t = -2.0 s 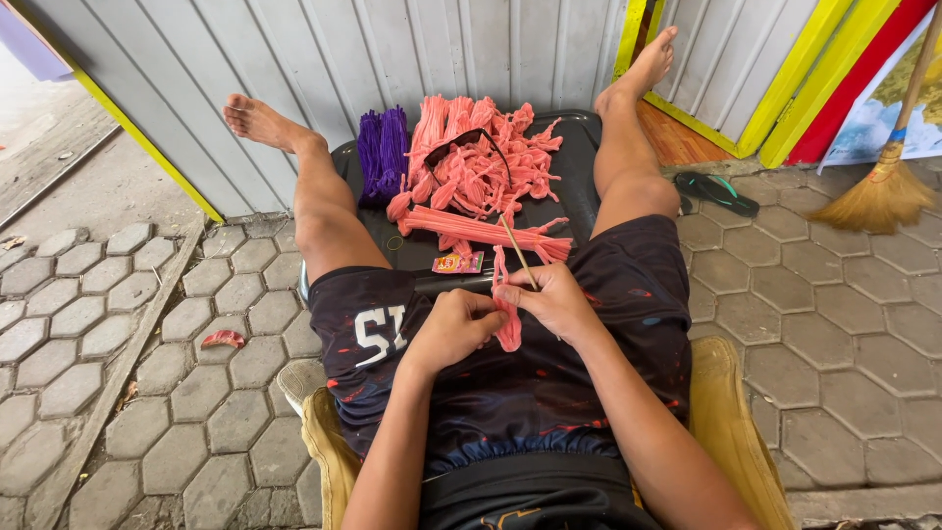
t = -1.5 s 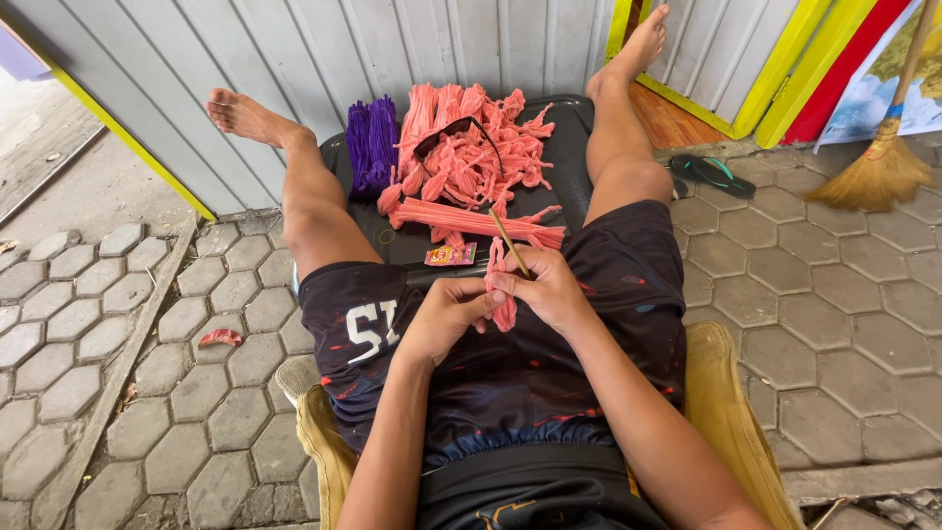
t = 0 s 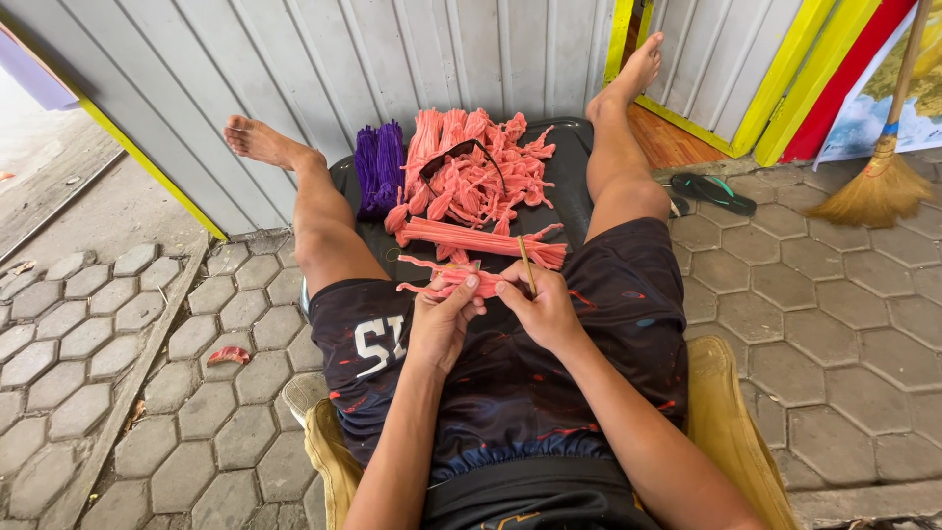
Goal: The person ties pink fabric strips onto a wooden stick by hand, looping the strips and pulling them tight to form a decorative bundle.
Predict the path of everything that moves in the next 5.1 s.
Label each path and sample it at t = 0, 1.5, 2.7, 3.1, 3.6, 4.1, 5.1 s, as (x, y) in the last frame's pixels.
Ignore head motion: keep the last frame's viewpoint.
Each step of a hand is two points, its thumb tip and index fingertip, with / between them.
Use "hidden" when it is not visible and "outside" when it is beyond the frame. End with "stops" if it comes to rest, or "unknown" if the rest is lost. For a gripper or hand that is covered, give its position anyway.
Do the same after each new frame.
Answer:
thin wooden stick: (530, 277) (522, 301) (534, 281) (555, 275) (536, 276) (549, 264) (534, 277)
pink looped strip bundle: (468, 281) (455, 284) (463, 281) (492, 259) (471, 274) (479, 306) (508, 349)
left hand: (475, 278)/(475, 269) (477, 273)/(463, 270) (488, 282)/(475, 275) (483, 270)/(490, 271) (455, 268)/(489, 256) (495, 291)/(507, 281) (520, 333)/(557, 345)
right hand: (497, 283)/(497, 288) (486, 280)/(481, 279) (488, 290)/(490, 299) (509, 265)/(505, 274) (484, 292)/(486, 303) (511, 269)/(505, 267) (494, 310)/(495, 309)

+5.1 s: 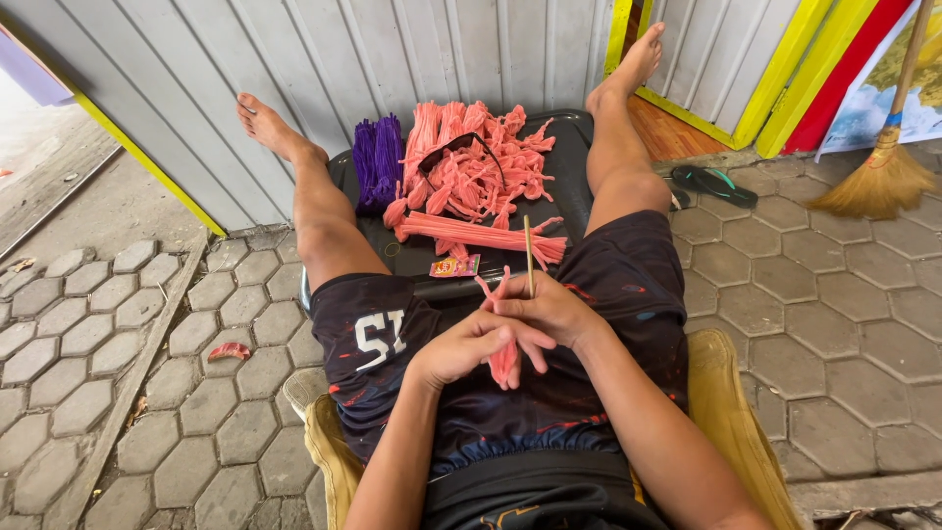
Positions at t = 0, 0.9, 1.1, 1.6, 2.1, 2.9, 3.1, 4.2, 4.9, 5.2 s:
thin wooden stick: (530, 272) (554, 269) (557, 270) (556, 266) (555, 263) (530, 282) (536, 270) (519, 269) (525, 253) (528, 245)
pink looped strip bundle: (503, 344) (468, 277) (460, 278) (451, 273) (453, 274) (451, 277) (466, 284) (460, 279) (471, 270) (458, 251)
left hand: (515, 328)/(552, 340) (486, 275)/(484, 261) (476, 272)/(473, 261) (463, 268)/(458, 258) (468, 270)/(466, 262) (466, 267)/(464, 263) (480, 275)/(478, 279) (480, 272)/(475, 263) (482, 267)/(474, 259) (475, 254)/(439, 213)
right hand: (490, 306)/(491, 305) (493, 265)/(495, 261) (500, 264)/(502, 253) (506, 263)/(509, 250) (513, 270)/(512, 275) (482, 290)/(478, 284) (484, 279)/(485, 270) (486, 278)/(491, 279) (484, 279)/(481, 268) (499, 240)/(493, 264)

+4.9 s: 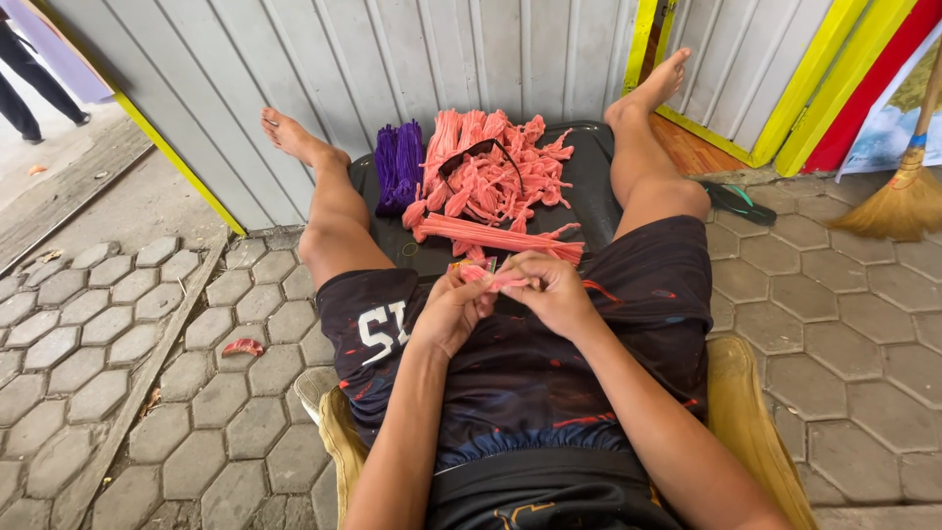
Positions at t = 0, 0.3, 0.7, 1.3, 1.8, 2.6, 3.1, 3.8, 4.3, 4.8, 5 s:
thin wooden stick: (538, 262) (541, 254) (591, 264) (514, 276) (514, 266) (527, 263) (511, 268) (518, 264) (523, 262) (527, 192) (516, 236)
pink looped strip bundle: (484, 277) (472, 258) (456, 271) (466, 262) (474, 270) (472, 259) (468, 264) (472, 258) (470, 261) hidden hidden
left hand: (495, 274)/(487, 266) (489, 261)/(455, 221) (489, 279)/(473, 247) (494, 256)/(490, 273) (473, 257)/(472, 274) (457, 243)/(471, 253) (450, 246)/(463, 264) (449, 244)/(457, 262) (447, 251)/(451, 257) (394, 226)/(372, 220) (359, 236)/(335, 231)
right hand: (497, 286)/(494, 275) (513, 248)/(506, 272) (569, 240)/(541, 257) (490, 281)/(493, 299) (492, 285)/(500, 305) (492, 265)/(492, 259) (486, 275)/(485, 283) (492, 266)/(488, 269) (493, 269)/(490, 271) (530, 235)/(529, 228) (522, 254)/(525, 245)

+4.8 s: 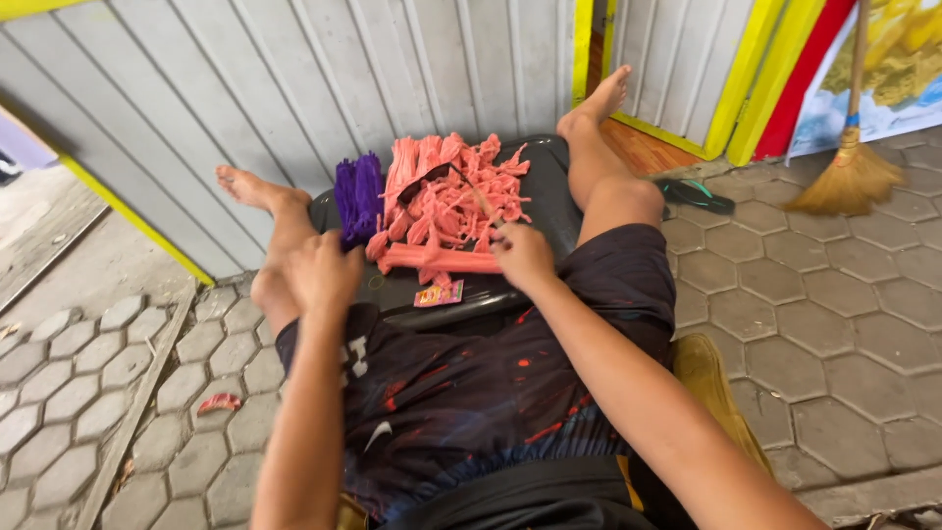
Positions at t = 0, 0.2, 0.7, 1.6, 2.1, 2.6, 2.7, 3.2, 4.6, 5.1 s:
thin wooden stick: (486, 208) (481, 252) (481, 243) (499, 245) (512, 247) (512, 253) (513, 253) (433, 296) (519, 258) (479, 253)
few long pink strips: hidden hidden hidden (417, 306) (466, 273) (470, 276) (470, 276) (423, 298) (396, 287) (393, 287)
left hand: (357, 253)/(335, 249) (324, 266)/(300, 264) (494, 305)/(483, 271) (357, 262)/(372, 249) (463, 274)/(478, 275) (464, 279)/(475, 296) (465, 280)/(475, 295) (384, 258)/(390, 269) (265, 285)/(274, 281) (266, 284)/(273, 283)
right hand: (494, 249)/(492, 243) (488, 268)/(491, 259) (479, 254)/(481, 263) (451, 302)/(449, 302) (475, 254)/(472, 245) (478, 261)/(477, 251) (478, 264)/(477, 255) (427, 310)/(419, 306) (472, 270)/(471, 262) (474, 275)/(472, 266)

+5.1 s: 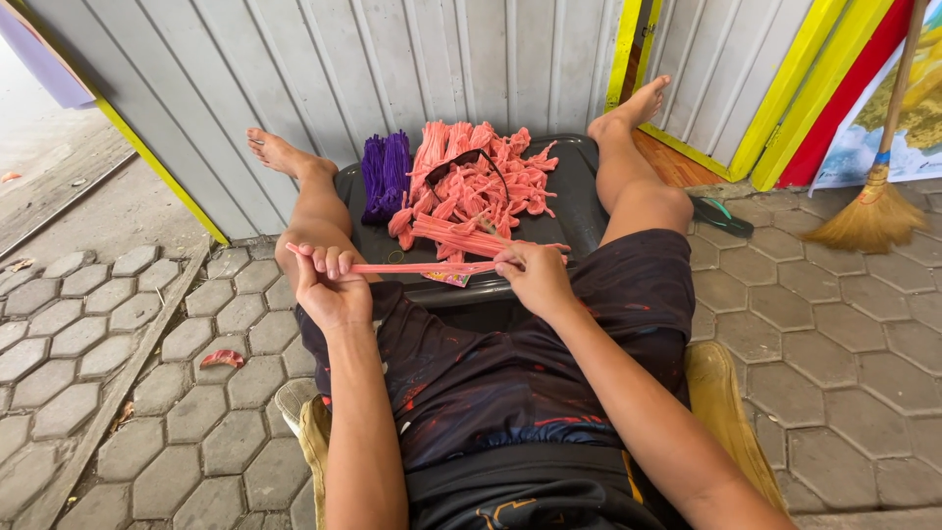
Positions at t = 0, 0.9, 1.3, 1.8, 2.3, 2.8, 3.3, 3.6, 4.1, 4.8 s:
thin wooden stick: (503, 244) (491, 272) (499, 273) (536, 245) (524, 257) (525, 266) (520, 265) (475, 259) (484, 257) (497, 255)
few long pink strips: (417, 268) (472, 298) (489, 266) (490, 256) (489, 257) (495, 263) (484, 304) (447, 270) (463, 262) (418, 266)
left hand: (294, 251)/(302, 251) (453, 241)/(469, 252) (484, 252)/(495, 263) (479, 252)/(488, 260) (479, 255)/(488, 268) (488, 256)/(502, 273) (495, 265)/(502, 284) (419, 235)/(434, 241) (451, 241)/(467, 257) (352, 255)/(359, 257)
right hand: (496, 266)/(495, 257) (490, 257)/(494, 257) (494, 254)/(495, 253) (488, 256)/(490, 248) (487, 261)/(488, 246) (503, 248)/(499, 247) (499, 255)/(495, 257) (485, 268)/(490, 262) (474, 270)/(477, 265) (494, 272)/(493, 275)

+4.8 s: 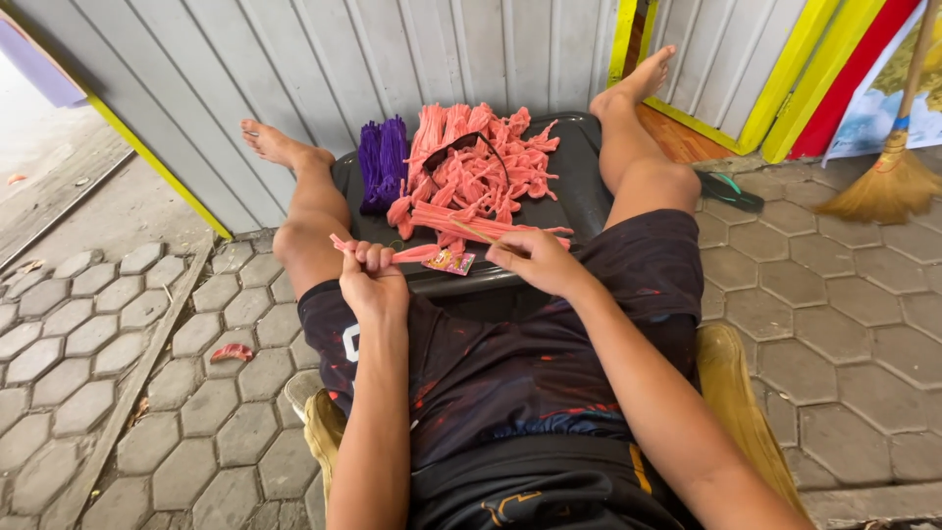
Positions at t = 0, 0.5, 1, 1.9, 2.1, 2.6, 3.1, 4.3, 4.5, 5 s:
thin wooden stick: (492, 240) (483, 246) (491, 235) (507, 225) (506, 225) (503, 242) (505, 230) (463, 253) (453, 244) (434, 227)
few long pink strips: (412, 255) (446, 259) (481, 257) (491, 236) (490, 238) (475, 262) (476, 272) (434, 238) (450, 232) (461, 232)
left hand: (345, 246)/(351, 248) (391, 232)/(407, 228) (472, 241)/(491, 248) (486, 240)/(496, 262) (486, 243)/(496, 266) (479, 257)/(469, 279) (484, 256)/(481, 277) (421, 221)/(431, 219) (449, 232)/(454, 238) (458, 236)/(462, 243)
right hand: (489, 258)/(488, 262) (478, 262)/(482, 269) (489, 246)/(490, 252) (500, 231)/(502, 240) (497, 235)/(496, 237) (480, 251)/(476, 248) (474, 247)/(476, 249) (472, 261)/(469, 261) (462, 258)/(456, 262) (462, 249)/(450, 248)

